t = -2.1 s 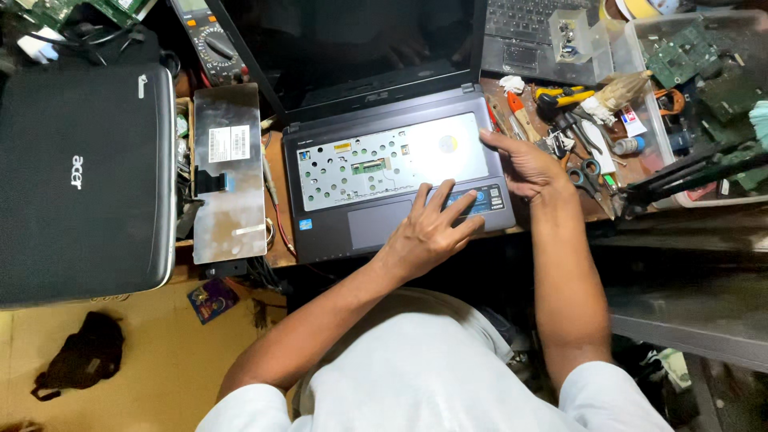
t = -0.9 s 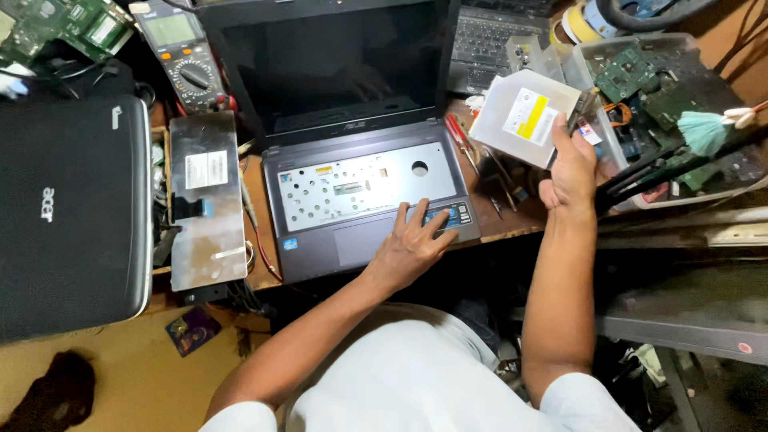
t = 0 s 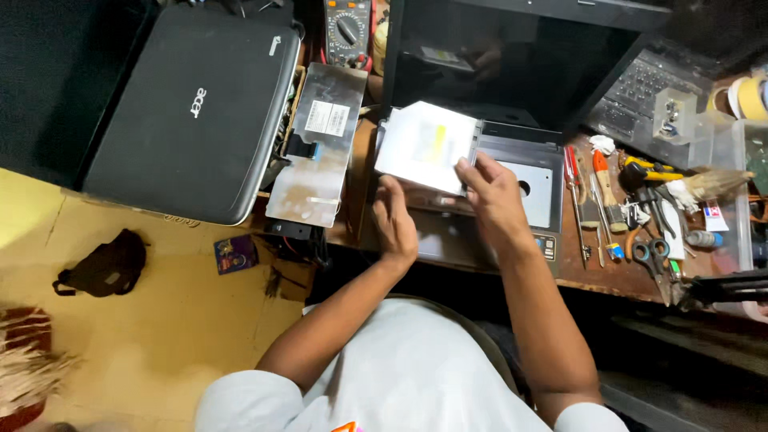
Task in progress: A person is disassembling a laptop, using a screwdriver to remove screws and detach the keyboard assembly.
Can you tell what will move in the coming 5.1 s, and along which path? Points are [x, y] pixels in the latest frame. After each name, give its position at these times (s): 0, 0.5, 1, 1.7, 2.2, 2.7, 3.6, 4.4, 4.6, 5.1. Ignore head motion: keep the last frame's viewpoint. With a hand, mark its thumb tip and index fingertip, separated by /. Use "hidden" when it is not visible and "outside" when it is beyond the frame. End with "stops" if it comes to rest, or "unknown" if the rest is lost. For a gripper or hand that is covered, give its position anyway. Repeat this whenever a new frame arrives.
silver optical drive with yellow label: [428, 146] [333, 107] stops
left hand: [391, 171]/[397, 181] [375, 190]/[352, 168] [384, 191]/[364, 168] [388, 181]/[374, 161] [381, 180]/[382, 155] [386, 183]/[380, 157] [412, 183]/[413, 156] [568, 289]/[583, 264] [568, 291]/[582, 267] [553, 293]/[580, 271]
right hand: [453, 158]/[451, 148] [356, 113]/[358, 104] [344, 111]/[362, 98] [528, 146]/[533, 139] [546, 210]/[567, 204] [550, 211]/[570, 203] [557, 213]/[569, 202] [565, 282]/[570, 272] [560, 284]/[566, 274] [558, 281]/[562, 273]

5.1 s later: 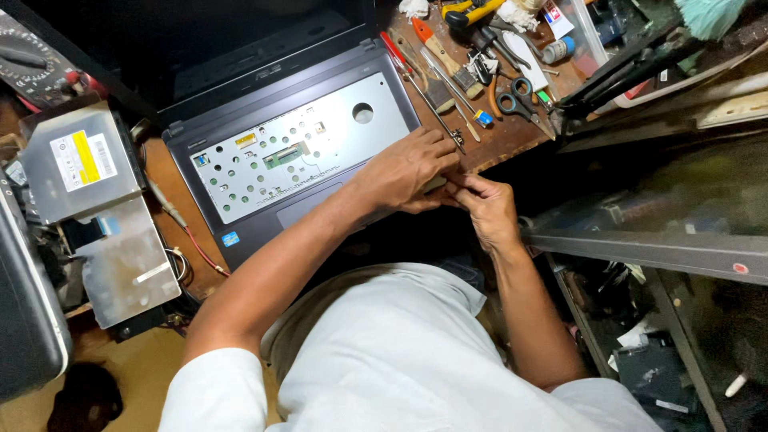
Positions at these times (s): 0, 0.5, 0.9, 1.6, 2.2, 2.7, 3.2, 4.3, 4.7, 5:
left hand: [439, 204]/[450, 169] [448, 196]/[455, 165] [444, 204]/[453, 173] [424, 127]/[422, 111] [354, 69]/[338, 65] [343, 65]/[334, 65] [342, 61]/[329, 63] [311, 254]/[201, 228] [306, 254]/[202, 227] [286, 259]/[195, 232]
right hand: [443, 184]/[444, 173] [447, 183]/[447, 171] [450, 191]/[452, 183] [459, 138]/[460, 135] [376, 59]/[386, 58] [374, 87]/[390, 100] [388, 80]/[381, 89] [390, 88]/[401, 105] [386, 83]/[392, 102] [394, 91]/[390, 103]

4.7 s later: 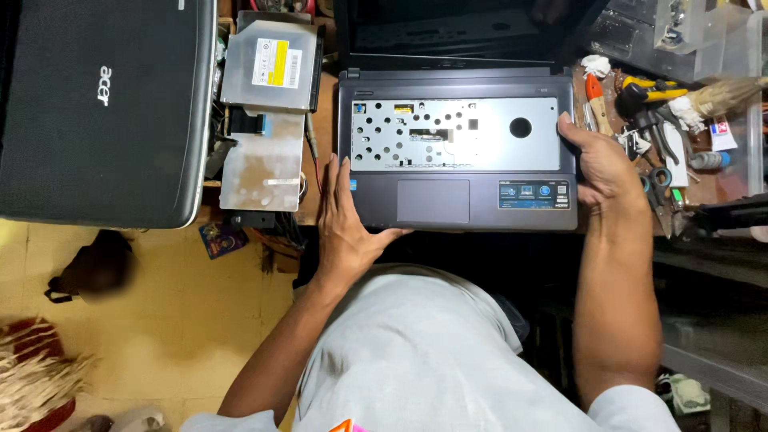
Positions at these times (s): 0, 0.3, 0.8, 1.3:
left hand: [412, 227]/[344, 161] [390, 223]/[338, 162] [376, 222]/[342, 163] [358, 226]/[335, 164]
right hand: [557, 115]/[547, 134] [556, 125]/[543, 133] [558, 132]/[561, 124] [555, 136]/[560, 126]

